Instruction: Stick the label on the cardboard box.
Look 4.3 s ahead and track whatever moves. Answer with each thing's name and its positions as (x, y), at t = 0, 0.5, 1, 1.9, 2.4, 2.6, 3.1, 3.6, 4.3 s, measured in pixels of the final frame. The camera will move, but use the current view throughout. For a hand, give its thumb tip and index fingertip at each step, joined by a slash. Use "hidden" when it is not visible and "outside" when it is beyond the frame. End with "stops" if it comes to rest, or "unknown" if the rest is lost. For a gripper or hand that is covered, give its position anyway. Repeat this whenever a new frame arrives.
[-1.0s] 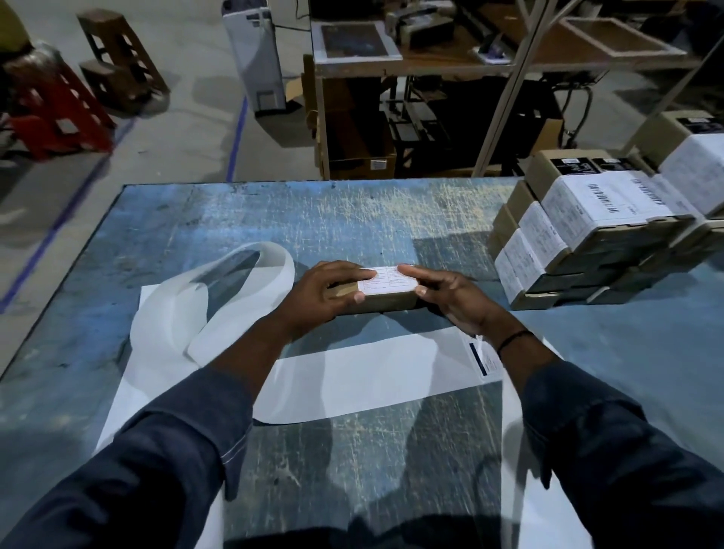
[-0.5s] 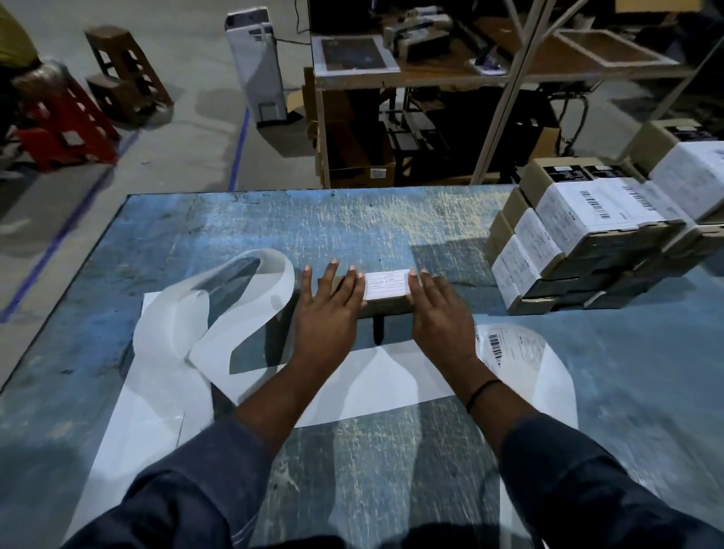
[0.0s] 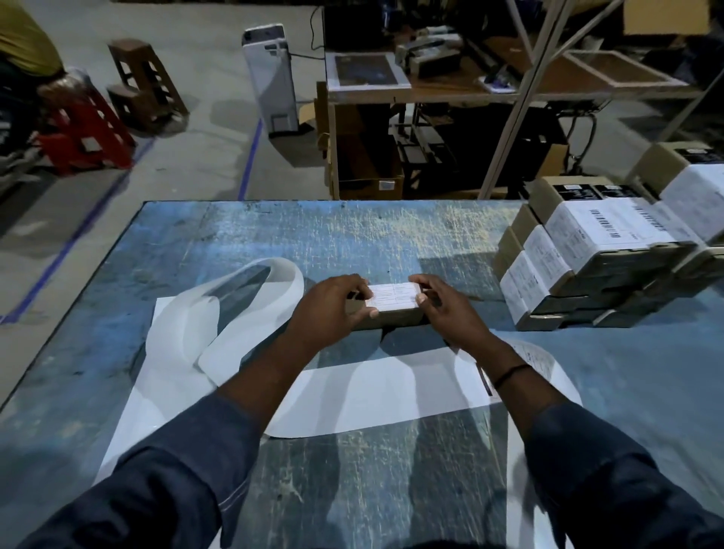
small cardboard box with white label: (390, 304) (386, 305) (395, 330) (386, 335) (387, 335) (386, 335) (394, 332) (566, 218) (663, 183)
left hand: (373, 312)/(367, 294) (375, 315)/(365, 296) (381, 354)/(367, 299) (385, 364)/(370, 312) (387, 362)/(370, 312) (384, 364)/(371, 312) (385, 355)/(393, 303) (528, 238)/(520, 175) (634, 190)/(631, 156)
right hand: (417, 297)/(409, 282) (413, 299)/(410, 296) (418, 349)/(416, 308) (382, 369)/(390, 305) (380, 361)/(398, 295) (387, 356)/(407, 309) (389, 358)/(403, 301) (551, 243)/(600, 221) (660, 193)/(678, 182)

